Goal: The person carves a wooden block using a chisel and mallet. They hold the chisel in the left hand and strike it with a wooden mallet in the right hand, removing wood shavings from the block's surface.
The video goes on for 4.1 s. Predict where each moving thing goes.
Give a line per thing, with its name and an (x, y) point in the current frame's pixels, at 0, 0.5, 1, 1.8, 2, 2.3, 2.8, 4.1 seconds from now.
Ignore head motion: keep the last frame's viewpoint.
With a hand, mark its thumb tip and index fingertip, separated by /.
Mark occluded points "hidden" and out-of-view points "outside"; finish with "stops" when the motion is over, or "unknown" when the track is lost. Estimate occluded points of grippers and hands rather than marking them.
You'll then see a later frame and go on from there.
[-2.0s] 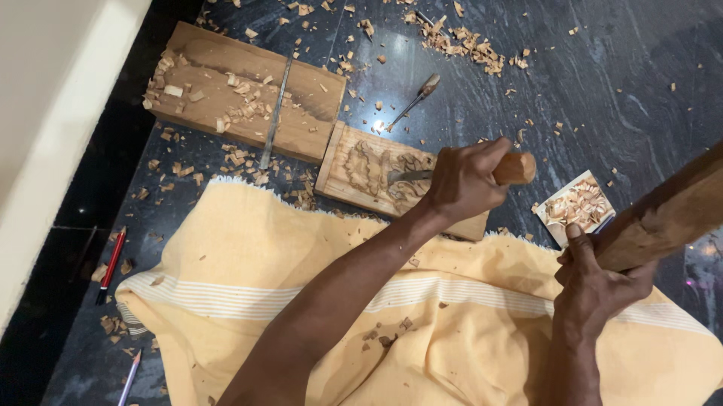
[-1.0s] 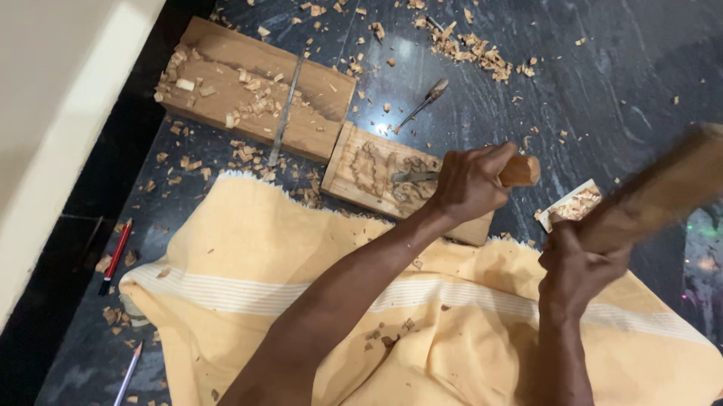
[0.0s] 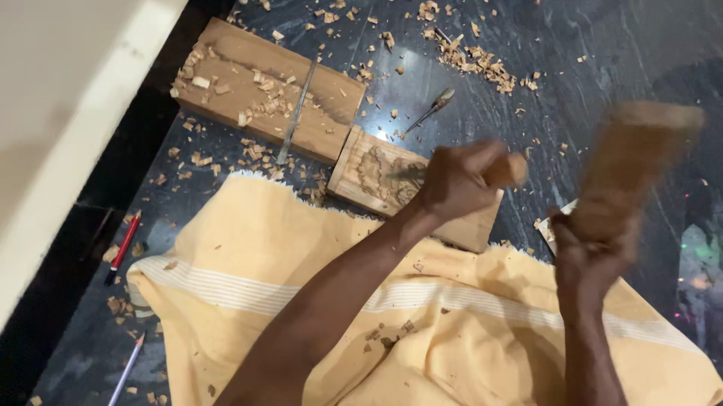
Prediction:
wooden-handled chisel: (499, 171) (509, 193) (508, 187) (502, 199) (515, 192) (512, 180) (509, 171) (512, 170)
wooden block mallet: (625, 178) (634, 217) (640, 217) (601, 214) (638, 221) (636, 218) (609, 201) (578, 179)
left hand: (511, 174)/(505, 162) (517, 195)/(506, 184) (516, 189)/(506, 178) (503, 196)/(503, 184) (514, 191)/(518, 178) (512, 184)/(514, 159) (504, 173)/(506, 160) (504, 173)/(509, 158)
right hand: (559, 216)/(602, 204) (559, 242)/(602, 230) (563, 245)/(604, 235) (534, 239)/(574, 234) (555, 244)/(606, 234) (555, 244)/(603, 235) (531, 229)/(560, 230) (552, 214)/(583, 201)

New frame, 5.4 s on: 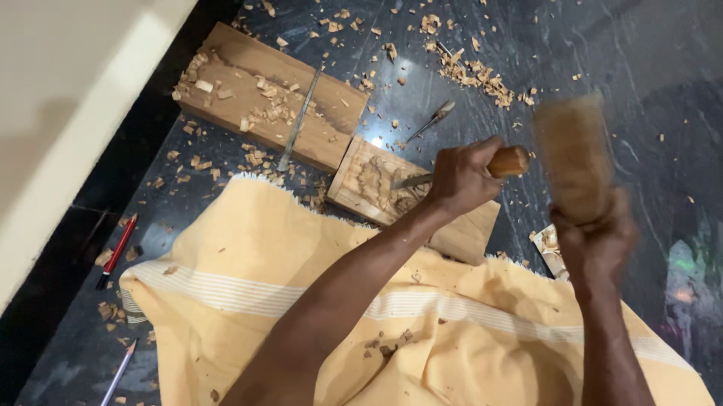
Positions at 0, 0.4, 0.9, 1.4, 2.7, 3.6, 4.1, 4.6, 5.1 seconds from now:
wooden-handled chisel: (500, 164) (542, 172) (517, 174) (518, 172) (519, 168) (505, 164) (500, 163) (529, 192) (517, 170)
wooden block mallet: (576, 164) (623, 194) (650, 203) (655, 202) (641, 190) (619, 169) (625, 163) (649, 212) (642, 208)
left hand: (504, 168)/(505, 151) (537, 180)/(533, 166) (533, 179)/(520, 165) (529, 177)/(520, 161) (507, 175)/(511, 159) (505, 171)/(505, 154) (499, 170)/(498, 153) (520, 195)/(536, 178) (510, 173)/(513, 161)
right hand: (555, 206)/(590, 186) (579, 232)/(614, 227) (583, 236)/(619, 227) (584, 232)/(621, 224) (554, 220)/(567, 214) (552, 210)/(573, 204) (550, 207)/(583, 189) (567, 243)/(597, 239) (563, 241)/(592, 237)

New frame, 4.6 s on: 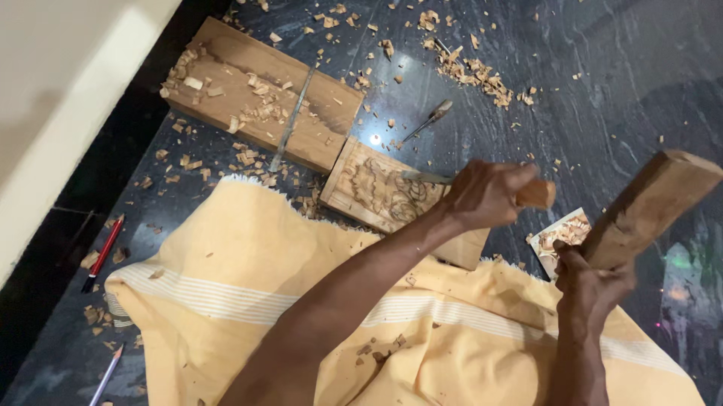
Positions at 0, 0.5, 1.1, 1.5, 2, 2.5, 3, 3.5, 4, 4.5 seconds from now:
wooden-handled chisel: (525, 193) (514, 171) (512, 146) (518, 153) (519, 157) (512, 158) (505, 158) (501, 157) (497, 156) (533, 179)
wooden block mallet: (644, 214) (636, 210) (668, 207) (627, 152) (628, 158) (569, 162) (566, 153) (598, 148) (612, 147) (635, 172)
left hand: (516, 196)/(532, 179) (506, 174)/(509, 161) (518, 156)/(514, 129) (509, 163)/(515, 135) (504, 164)/(514, 143) (503, 164)/(512, 143) (501, 162)/(506, 145) (503, 163)/(506, 145) (496, 165)/(502, 143) (527, 186)/(524, 175)
right hand: (562, 244)/(592, 241) (558, 242)/(586, 238) (594, 211)/(616, 211) (560, 194)/(586, 180) (556, 204)/(569, 198) (542, 208)/(567, 189) (559, 199)/(584, 185) (562, 196)/(586, 180) (548, 202)/(576, 181) (558, 220)/(589, 205)

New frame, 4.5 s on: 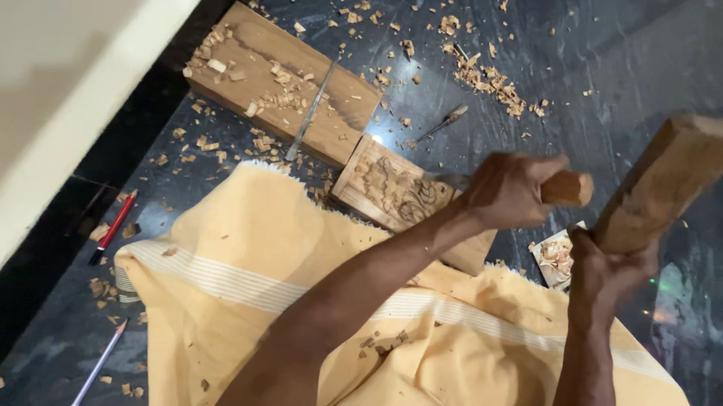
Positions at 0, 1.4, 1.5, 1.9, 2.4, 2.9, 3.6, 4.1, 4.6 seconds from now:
wooden-handled chisel: (554, 188) (531, 191) (523, 182) (509, 168) (502, 163) (536, 198) (508, 172) (502, 182) (512, 177)
wooden block mallet: (655, 189) (651, 199) (654, 210) (654, 212) (566, 165) (641, 216) (646, 216) (625, 197) (650, 215)
left hand: (547, 194)/(546, 183) (541, 191)/(532, 178) (535, 188)/(532, 175) (521, 173)/(516, 155) (527, 167)/(511, 159) (545, 198)/(535, 182) (520, 180)/(509, 163) (517, 186)/(503, 177) (517, 183)/(515, 167)
right hand: (573, 230)/(606, 218) (574, 233)/(624, 216) (579, 246)/(626, 234) (575, 245)/(624, 234) (567, 215)/(601, 196) (564, 249)/(617, 230) (571, 246)/(612, 234) (552, 232)/(599, 217) (569, 249)/(624, 237)

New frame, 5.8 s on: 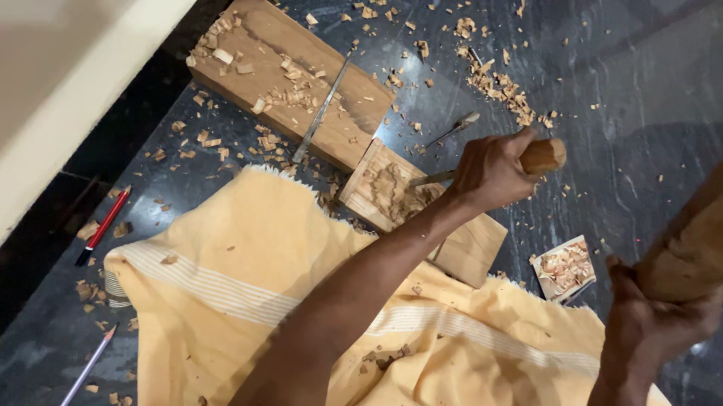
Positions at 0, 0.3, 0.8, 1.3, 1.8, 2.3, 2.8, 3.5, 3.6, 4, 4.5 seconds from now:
wooden-handled chisel: (533, 158) (532, 148) (531, 149) (519, 142) (478, 61) (513, 120) (524, 146) (534, 152) (532, 154) (534, 159) (533, 164)
wooden block mallet: (689, 246) (678, 234) (674, 210) (587, 160) (604, 262) (601, 279) (645, 196) (637, 171) (585, 174) (622, 182) (585, 189)
left hand: (535, 174)/(537, 146) (539, 162)/(536, 140) (532, 163)/(534, 141) (529, 153)/(531, 130) (516, 83)/(504, 65) (536, 145)/(526, 137) (530, 174)/(535, 167) (532, 178)/(532, 170) (532, 178)/(531, 170) (531, 184)/(537, 171) (531, 188)/(546, 175)
right hand: (614, 263)/(663, 256) (608, 253)/(646, 246) (608, 223)/(648, 216) (572, 223)/(608, 218) (542, 292)/(564, 291) (545, 306)/(567, 301) (596, 235)/(646, 224) (575, 226)/(615, 204) (569, 230)/(606, 208) (564, 231)/(596, 216) (560, 238)/(592, 230)

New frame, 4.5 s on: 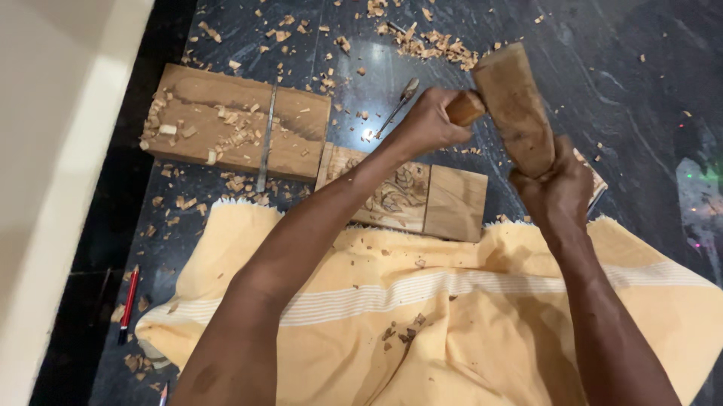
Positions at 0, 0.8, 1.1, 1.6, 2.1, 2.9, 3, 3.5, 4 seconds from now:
wooden-handled chisel: (459, 111) (448, 109) (450, 112) (452, 118) (460, 123) (443, 117) (442, 114) (440, 139) (446, 120)
wooden block mallet: (516, 112) (589, 140) (579, 119) (598, 114) (546, 106) (569, 138) (568, 147) (539, 143) (589, 149)
left hand: (467, 132)/(476, 115) (469, 134)/(471, 110) (467, 133)/(473, 108) (466, 140)/(474, 121) (470, 145)/(483, 124) (463, 140)/(466, 120) (466, 138)/(465, 120) (455, 154)/(464, 141) (464, 140)/(465, 127)
right hand: (516, 166)/(541, 146) (534, 191)/(572, 170) (523, 173)/(566, 146) (526, 166)/(568, 139) (513, 166)/(543, 146) (521, 190)/(557, 173) (527, 195)/(564, 179) (527, 190)/(560, 177) (537, 199)/(573, 188)

